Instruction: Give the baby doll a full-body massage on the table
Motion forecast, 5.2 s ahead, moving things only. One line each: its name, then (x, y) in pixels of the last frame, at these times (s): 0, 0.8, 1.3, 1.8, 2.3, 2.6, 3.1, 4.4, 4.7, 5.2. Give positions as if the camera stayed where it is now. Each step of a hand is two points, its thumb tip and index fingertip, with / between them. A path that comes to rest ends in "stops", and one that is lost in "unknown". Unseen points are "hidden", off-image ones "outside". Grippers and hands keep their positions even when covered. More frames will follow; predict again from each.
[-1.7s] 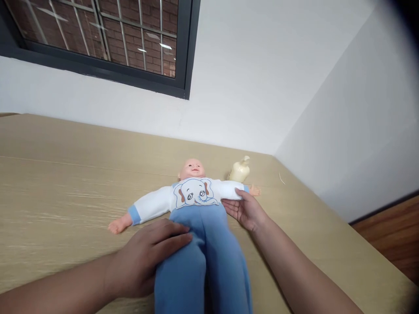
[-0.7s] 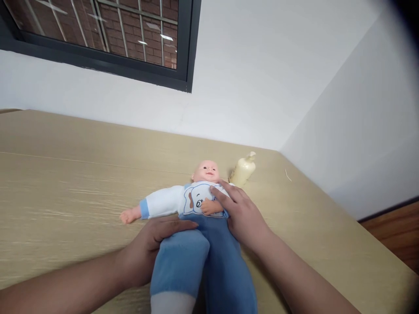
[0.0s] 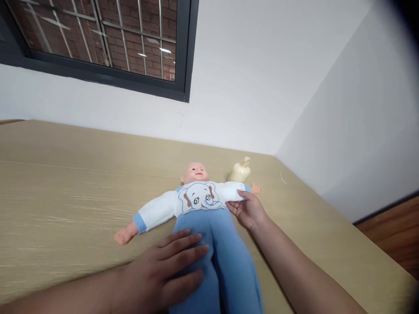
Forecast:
baby doll in blue overalls: (202, 220) (198, 222) (199, 221) (199, 219) (199, 221) (200, 221) (199, 219) (188, 210) stops
left hand: (187, 289)/(202, 280) (184, 254)/(200, 234) (180, 264)/(197, 242) (181, 271)/(205, 263) (181, 251)/(196, 229) (185, 239)/(197, 223) (180, 272)/(198, 247) (169, 200)/(167, 209) (171, 202)/(170, 210) (162, 200)/(158, 193)
right hand: (236, 191)/(233, 187) (223, 208)/(216, 184) (230, 194)/(233, 180) (235, 191)/(231, 187) (228, 200)/(232, 180) (225, 210)/(206, 189) unknown

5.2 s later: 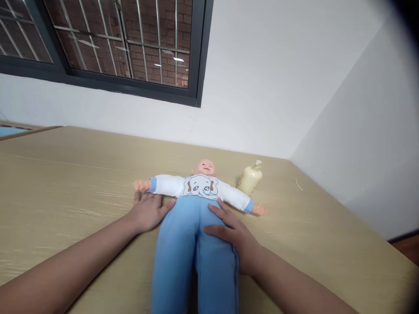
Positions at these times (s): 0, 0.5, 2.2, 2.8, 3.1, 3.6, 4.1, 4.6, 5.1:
baby doll in blue overalls: (198, 209) (193, 212) (184, 217) (189, 217) (189, 217) stops
left hand: (175, 200)/(171, 193) (172, 191)/(169, 186) (169, 187)/(169, 179) (178, 199)/(177, 186) (179, 202)/(182, 193) (168, 192)/(169, 182) (168, 190)/(168, 181) (178, 199)/(176, 192) (175, 196)/(172, 192)
right hand: (213, 256)/(206, 231) (214, 266)/(203, 233) (189, 289)/(171, 277) (207, 238)/(199, 220) (201, 231)/(193, 212) (202, 294)/(185, 254) (188, 306)/(176, 287) (207, 228)/(200, 213) (203, 252)/(197, 225)

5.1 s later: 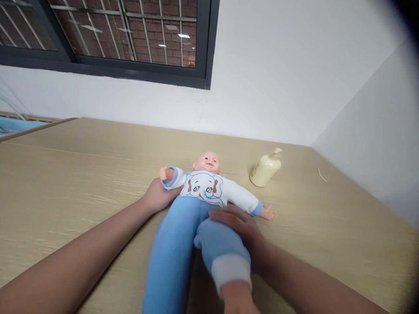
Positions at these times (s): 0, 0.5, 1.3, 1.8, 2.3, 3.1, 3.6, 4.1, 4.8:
left hand: (185, 186)/(182, 182) (182, 184)/(178, 177) (191, 197)/(187, 187) (182, 188)/(179, 179) (182, 187)/(178, 179) (188, 197)/(189, 188) (184, 189)/(180, 185) (182, 186)/(179, 178) (187, 191)/(184, 188)
right hand: (216, 246)/(209, 219) (204, 291)/(192, 280) (216, 217)/(212, 202) (208, 297)/(196, 272) (206, 287)/(196, 275) (222, 207)/(221, 209) (209, 278)/(202, 275) (201, 287)/(193, 280) (218, 243)/(210, 216)

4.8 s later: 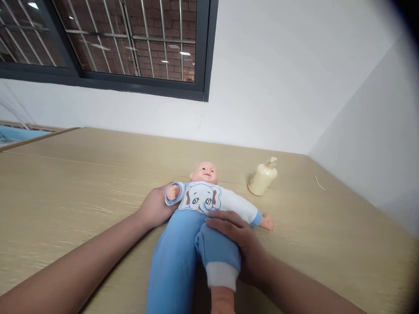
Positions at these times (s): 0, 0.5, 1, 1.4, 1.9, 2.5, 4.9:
left hand: (184, 200)/(181, 197) (179, 193)/(176, 186) unknown
right hand: (214, 255)/(206, 226) (195, 310)/(192, 306) (218, 278)/(211, 241) (215, 240)/(209, 219) outside/(190, 286) (221, 222)/(225, 227) (222, 222)/(219, 199)

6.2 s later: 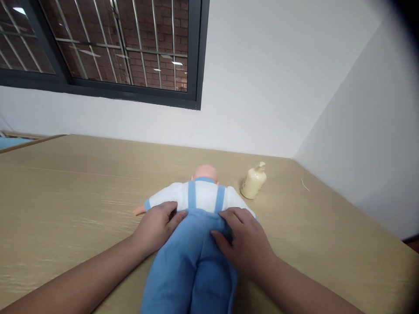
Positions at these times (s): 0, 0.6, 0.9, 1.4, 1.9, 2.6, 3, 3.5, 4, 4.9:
baby doll in blue overalls: (202, 223) (202, 224) (203, 225) (202, 225) (202, 227) (201, 229) (201, 232) (201, 232) (201, 230) (201, 234)
left hand: (187, 211)/(173, 223) (186, 232)/(198, 222) (196, 248)/(202, 235) (198, 247)/(198, 235) (197, 239)/(200, 231) (195, 231)/(200, 222) (193, 230)/(200, 214) (193, 231)/(200, 207) (193, 229)/(198, 203) (197, 232)/(197, 201)
right hand: (217, 231)/(219, 217) (216, 240)/(210, 222) (209, 255)/(207, 251) (209, 249)/(207, 245) (211, 240)/(206, 239) (211, 235)/(207, 227) (212, 237)/(205, 218) (211, 238)/(207, 211) (210, 238)/(210, 206) (208, 239)/(209, 200)

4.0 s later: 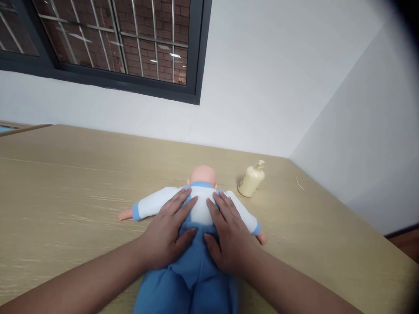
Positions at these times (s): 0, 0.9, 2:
baby doll in blue overalls: (199, 229) (199, 232) (201, 218)
right hand: (208, 237)/(208, 203) (206, 237)/(208, 197) (218, 220)/(227, 194)

